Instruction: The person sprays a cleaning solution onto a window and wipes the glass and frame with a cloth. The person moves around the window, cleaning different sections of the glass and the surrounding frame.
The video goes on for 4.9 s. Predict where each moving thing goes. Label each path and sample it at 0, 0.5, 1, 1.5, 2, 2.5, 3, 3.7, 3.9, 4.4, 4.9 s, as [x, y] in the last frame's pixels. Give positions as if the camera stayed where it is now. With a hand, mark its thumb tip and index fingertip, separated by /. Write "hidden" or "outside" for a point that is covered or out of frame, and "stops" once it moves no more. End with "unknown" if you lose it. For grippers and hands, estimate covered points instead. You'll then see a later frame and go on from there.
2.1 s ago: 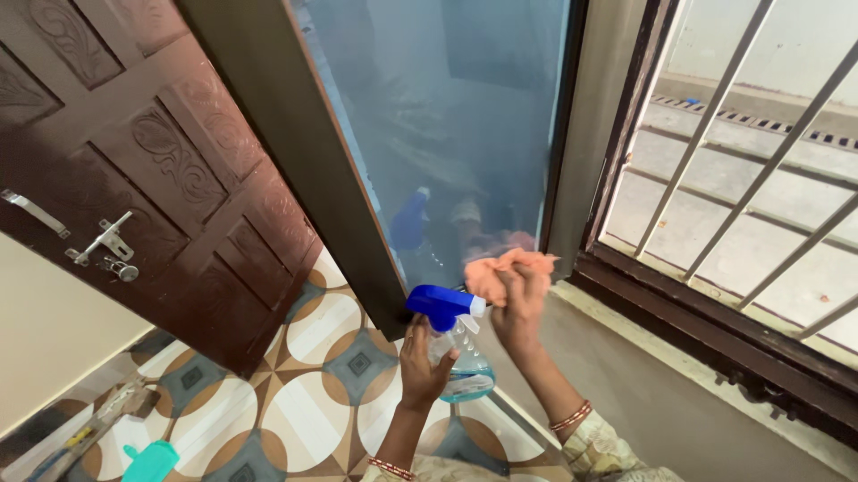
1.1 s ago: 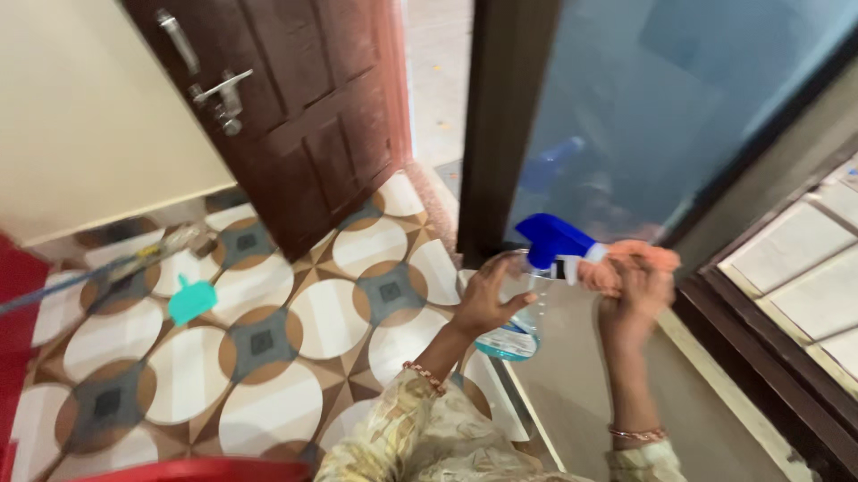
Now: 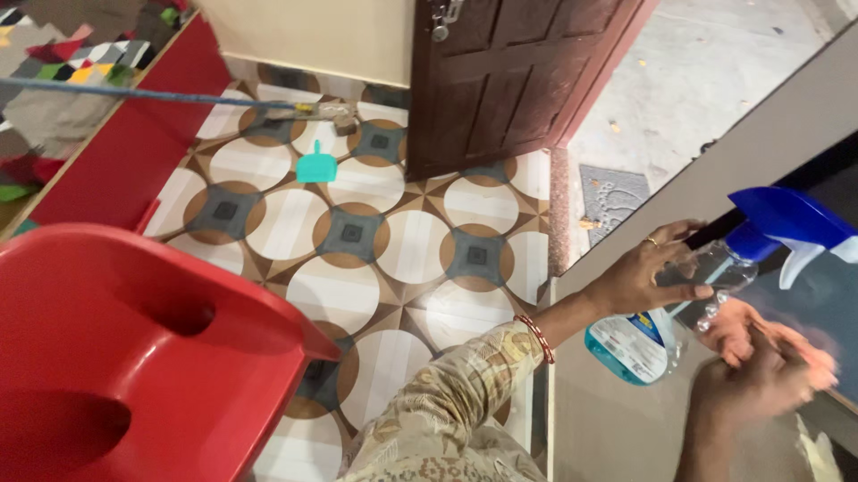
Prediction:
clear spray bottle with blue trigger head: [690, 288] [687, 277] [700, 288] [663, 282] [668, 275] [675, 283] [678, 291] [653, 283] [646, 280] [634, 271] [641, 274]
orange cleaning cloth: [767, 340] [822, 393] [742, 341] [839, 384] [801, 339] [795, 315] [814, 298] [841, 273] [737, 309] [827, 278] outside
dark-framed tinted glass window shutter: [798, 268] [814, 276] [791, 271] outside outside [815, 239] [817, 258] outside outside outside outside
left hand: [711, 298]/[681, 282] [696, 278]/[705, 250] [712, 300]/[705, 269] [670, 289]/[661, 263] [677, 283]/[665, 246] [683, 296]/[665, 271] [685, 303]/[671, 271] [658, 291]/[646, 261] [656, 289]/[654, 230] [645, 279]/[645, 219] [649, 285]/[655, 245]
right hand: [741, 362]/[751, 339] [797, 388]/[800, 383] [716, 349]/[722, 335] [843, 386]/[844, 381] [790, 331]/[816, 327] [754, 324]/[812, 310] unknown

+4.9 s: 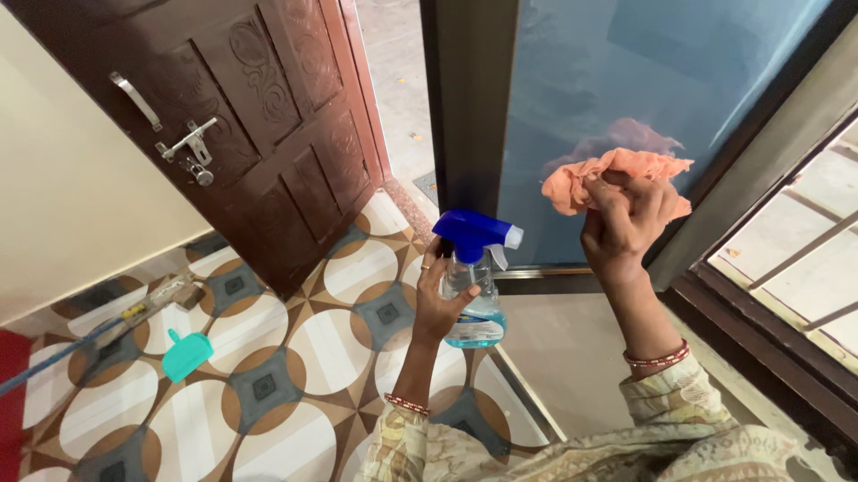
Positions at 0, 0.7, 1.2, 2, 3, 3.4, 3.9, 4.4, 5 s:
clear spray bottle with blue trigger head: [471, 283] [476, 250] [479, 213] [515, 212] [509, 212] [512, 207] [512, 211] [505, 210] [495, 208]
orange cleaning cloth: [617, 181] [612, 190] [572, 227] [672, 171] [638, 264] [563, 260] [655, 270] [567, 267] [602, 266]
dark-framed tinted glass window shutter: [617, 120] [609, 119] [610, 100] [650, 106] [639, 99] [641, 92] [645, 95] [635, 94] [628, 102]
left hand: [479, 287]/[465, 254] [490, 261]/[467, 240] [491, 220]/[468, 206] [531, 215]/[508, 196] [520, 211]/[500, 193] [523, 207]/[501, 198] [524, 211]/[502, 199] [520, 209]/[498, 195] [511, 211]/[489, 196]
right hand: [601, 207]/[589, 194] [587, 225]/[579, 205] [556, 250]/[548, 229] [642, 207]/[648, 174] [613, 278]/[630, 250] [537, 284]/[526, 264] [627, 284]/[624, 260] [555, 281]/[544, 260] [590, 276]/[590, 255]

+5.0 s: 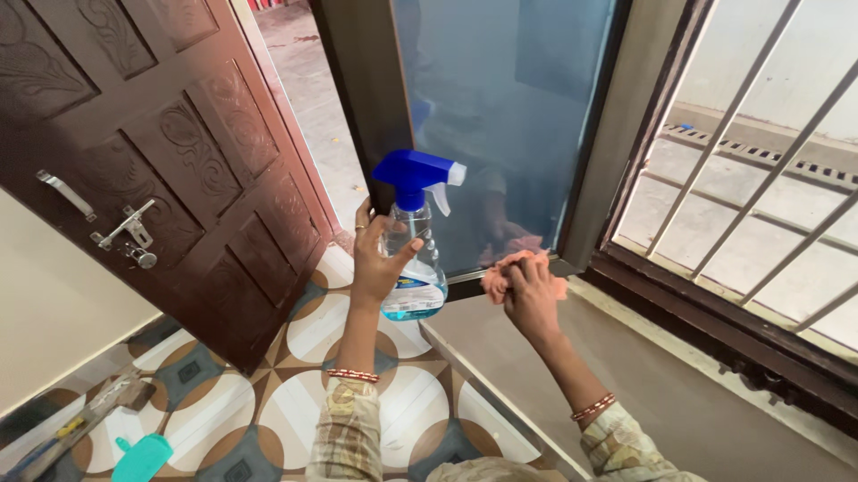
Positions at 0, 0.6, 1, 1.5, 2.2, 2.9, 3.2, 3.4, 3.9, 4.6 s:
clear spray bottle with blue trigger head: [412, 241] [406, 238] [409, 237] [423, 236] [418, 243] [431, 262] [450, 273] [440, 264] [455, 233] [435, 231]
orange cleaning cloth: [523, 274] [600, 194] [566, 266] [486, 296] [551, 288] [471, 312] [524, 300] [553, 294] [481, 309] [475, 302]
dark-framed tinted glass window shutter: [499, 134] [487, 120] [491, 136] [513, 144] [514, 155] [466, 262] [485, 277] [485, 273] [504, 214] [528, 183]
left hand: [425, 241]/[405, 231] [414, 241]/[397, 225] [417, 237]/[400, 219] [435, 239]/[414, 229] [433, 246]/[410, 237] [450, 235]/[428, 218] [444, 223]/[428, 206] [454, 241]/[431, 217] [465, 251]/[441, 235] [443, 245]/[419, 233]
right hand: [516, 286]/[511, 267] [581, 215]/[594, 189] [558, 285]/[554, 259] [474, 320]/[463, 298] [544, 299]/[532, 292] [459, 332]/[440, 313] [519, 332]/[497, 303] [535, 322]/[516, 291] [483, 320]/[473, 300] [468, 314]/[460, 290]

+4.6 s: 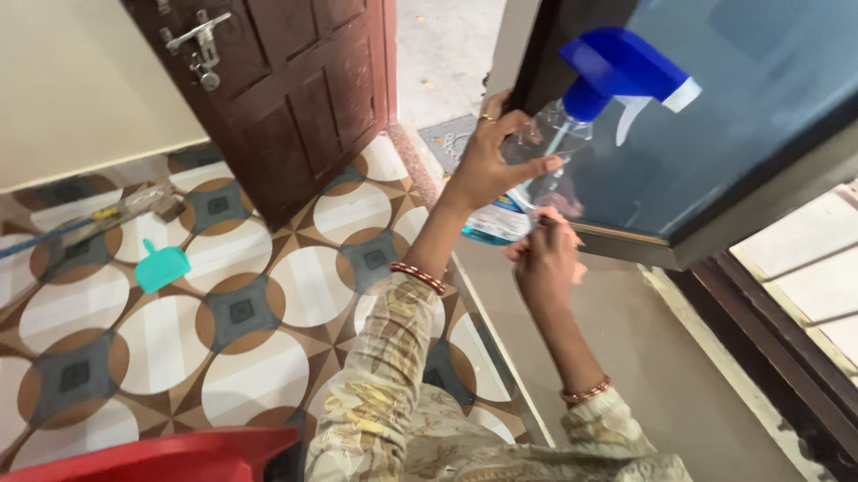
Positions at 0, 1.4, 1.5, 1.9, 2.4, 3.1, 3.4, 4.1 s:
clear spray bottle with blue trigger head: [552, 147] [503, 127] [517, 122] [492, 111] [484, 111] [487, 115] [486, 118] [493, 115]
orange cleaning cloth: [547, 241] [575, 151] [561, 182] [577, 154] [566, 164] [552, 189] [560, 173] [552, 181]
dark-framed tinted glass window shutter: [697, 127] [725, 85] [724, 95] [712, 109] [715, 99] [701, 101] stops
left hand: [556, 165]/[531, 143] [502, 126]/[514, 74] [517, 115]/[530, 81] [484, 98]/[519, 88] [482, 101]/[513, 90] [488, 104]/[513, 88] [485, 105]/[513, 93] [488, 102]/[518, 85]
right hand: [533, 250]/[537, 223] [545, 173]/[541, 146] [531, 203]/[527, 178] [547, 186]/[549, 159] [539, 191]/[536, 165] [525, 201]/[520, 172] [532, 191]/[529, 162] [503, 199]/[511, 172]

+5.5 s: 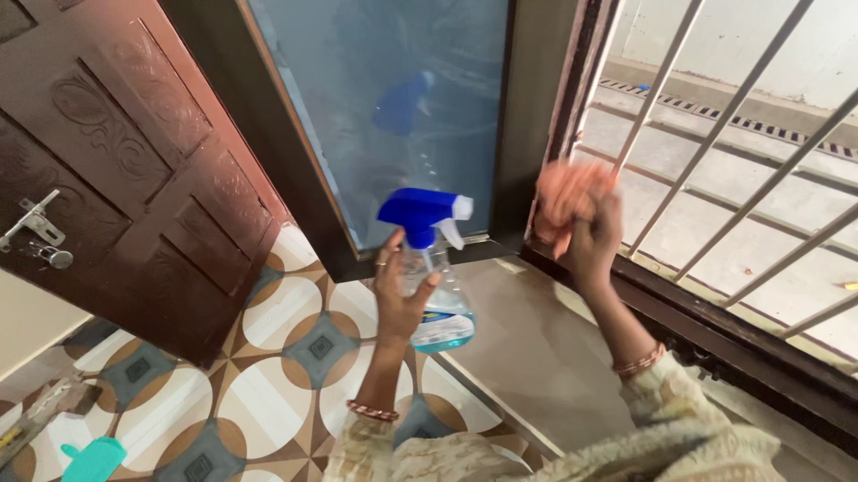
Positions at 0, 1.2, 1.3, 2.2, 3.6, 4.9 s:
clear spray bottle with blue trigger head: [429, 274] [445, 272] [440, 274] [479, 297] [597, 245] [582, 225]
orange cleaning cloth: [574, 198] [584, 268] [622, 300] [625, 301] [633, 302] [688, 338]
dark-framed tinted glass window shutter: [395, 120] [342, 87] stops
left hand: [440, 273]/[410, 234] [463, 272]/[439, 244] [459, 274]/[434, 244] [497, 306]/[483, 267] [611, 240]/[595, 222] [599, 217]/[587, 207]
right hand: [571, 216]/[571, 187] [553, 286]/[571, 266] [596, 301]/[604, 279] [597, 304]/[600, 284] [604, 312]/[611, 280] [664, 337]/[676, 316]

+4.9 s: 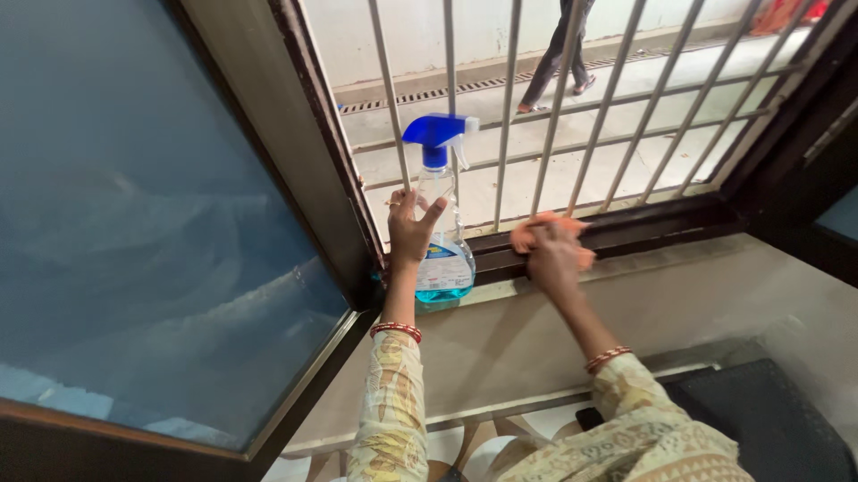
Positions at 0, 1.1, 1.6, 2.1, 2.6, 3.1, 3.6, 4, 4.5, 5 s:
orange cleaning cloth: [550, 237] [487, 211] [485, 209] [497, 233] [502, 197] [496, 166] [464, 207] [461, 229] stops
left hand: [446, 202]/[429, 203] [436, 207]/[420, 201] [432, 204]/[420, 204] [427, 205]/[415, 203] [438, 206]/[425, 199] [437, 210]/[420, 197] stops
right hand: [538, 248]/[532, 230] [494, 200]/[494, 183] [494, 197]/[496, 185] [494, 239]/[504, 210] [495, 214]/[498, 185] [497, 174]/[494, 144] [473, 207]/[477, 187] [459, 233]/[461, 221] [456, 238]/[459, 223] [456, 234]/[458, 212]

